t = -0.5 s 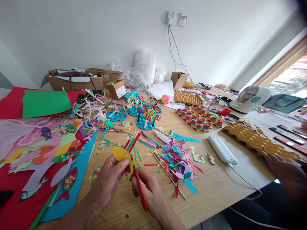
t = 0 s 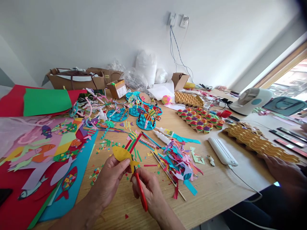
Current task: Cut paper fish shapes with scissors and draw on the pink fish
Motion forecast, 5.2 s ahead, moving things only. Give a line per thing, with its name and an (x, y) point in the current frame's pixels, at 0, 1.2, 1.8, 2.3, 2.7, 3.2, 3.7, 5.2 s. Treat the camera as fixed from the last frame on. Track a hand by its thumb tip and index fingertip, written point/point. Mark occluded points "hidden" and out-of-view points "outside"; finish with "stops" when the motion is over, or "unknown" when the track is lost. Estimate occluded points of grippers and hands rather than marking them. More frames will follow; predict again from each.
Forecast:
yellow striped paper fish: (123, 155) (123, 159) (124, 162) (123, 162) (121, 162) (121, 160) (118, 157) (122, 159)
left hand: (132, 158)/(132, 158) (131, 163)/(134, 161) (133, 166)/(134, 165) (131, 167)/(134, 167) (127, 163)/(129, 165) (125, 161)/(125, 164) (124, 156)/(124, 158) (128, 158)/(127, 159)

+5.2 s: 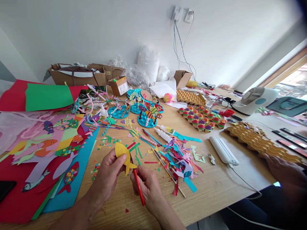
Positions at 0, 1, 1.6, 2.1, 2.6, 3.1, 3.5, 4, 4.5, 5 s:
yellow striped paper fish: (123, 155) (125, 158) (125, 158) (125, 161) (126, 164) (126, 164) (126, 163) (126, 163) (127, 167) (122, 164)
red-handled scissors: (137, 181) (139, 182) (140, 182) (141, 184) (141, 184) (141, 184) (140, 184) (140, 185) (140, 185) (144, 180)
left hand: (129, 154)/(128, 155) (131, 159)/(133, 158) (132, 159)/(131, 160) (131, 162)/(131, 165) (132, 165)/(132, 168) (132, 165)/(132, 168) (131, 164)/(134, 164) (128, 158)/(129, 159) (129, 162)/(131, 161) (124, 160)/(123, 161)
right hand: (131, 172)/(134, 184) (133, 174)/(136, 185) (133, 174)/(137, 185) (133, 178)/(137, 187) (134, 176)/(137, 187) (133, 177)/(138, 189) (133, 176)/(137, 188) (133, 178)/(139, 189) (133, 178)/(139, 190) (136, 174)/(140, 185)

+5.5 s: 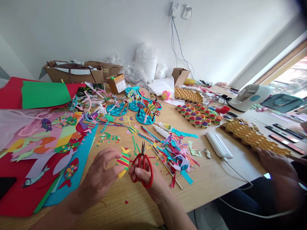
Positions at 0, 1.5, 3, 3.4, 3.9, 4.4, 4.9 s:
yellow striped paper fish: (124, 162) (116, 159) (116, 131) stops
red-handled scissors: (142, 165) (137, 156) stops
left hand: (115, 166)/(125, 171) (117, 163)/(118, 163) (113, 131)/(116, 126) (116, 126)/(116, 123) (104, 125)/(111, 125) (114, 162)/(110, 170) (104, 168)/(112, 167)
right hand: (136, 170)/(136, 166) (128, 162)/(132, 158) (132, 154)/(134, 156) stops

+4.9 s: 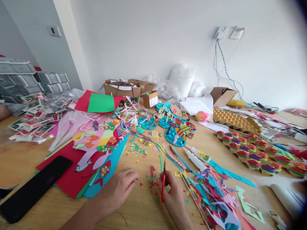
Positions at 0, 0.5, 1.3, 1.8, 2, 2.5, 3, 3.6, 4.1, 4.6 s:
red-handled scissors: (164, 182) (163, 182) (166, 181) (165, 181) (165, 181) (162, 182) (158, 181) stops
left hand: (132, 181)/(139, 183) (135, 194)/(142, 196) (150, 196)/(154, 203) (141, 171)/(146, 176) (143, 158)/(148, 160) (155, 136)/(155, 133) (152, 131)/(152, 128) (151, 131)/(150, 128) (153, 130)/(152, 128) (156, 128)/(155, 126)

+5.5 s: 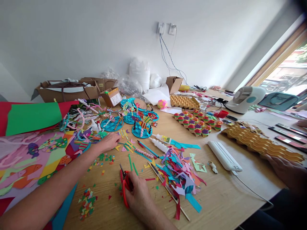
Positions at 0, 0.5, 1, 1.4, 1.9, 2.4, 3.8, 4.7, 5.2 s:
red-handled scissors: (125, 185) (125, 184) (126, 183) (131, 177) (155, 220) outside outside stops
thin red paper strip: (150, 179) (150, 179) (150, 179) (150, 179) (150, 179) (150, 179) (145, 179) (133, 166) (135, 169)
right hand: (126, 185)/(126, 187) (126, 185)/(126, 187) (126, 185)/(125, 186) (132, 178)/(130, 180) (159, 220)/(158, 215) outside (152, 179)/(150, 182) (138, 170)/(138, 169) (144, 157)/(143, 158)

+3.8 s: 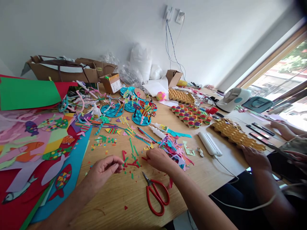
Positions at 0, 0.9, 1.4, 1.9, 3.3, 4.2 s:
thin red paper strip: (145, 158) (134, 149) (136, 151) stops
left hand: (121, 164)/(123, 165) (121, 177)/(124, 178) (120, 177)/(124, 178) (120, 178)/(124, 180) stops
right hand: (151, 158)/(149, 161) (139, 151)/(138, 151) (145, 141)/(144, 142) (146, 139)/(148, 138) (142, 141)/(143, 139) unknown

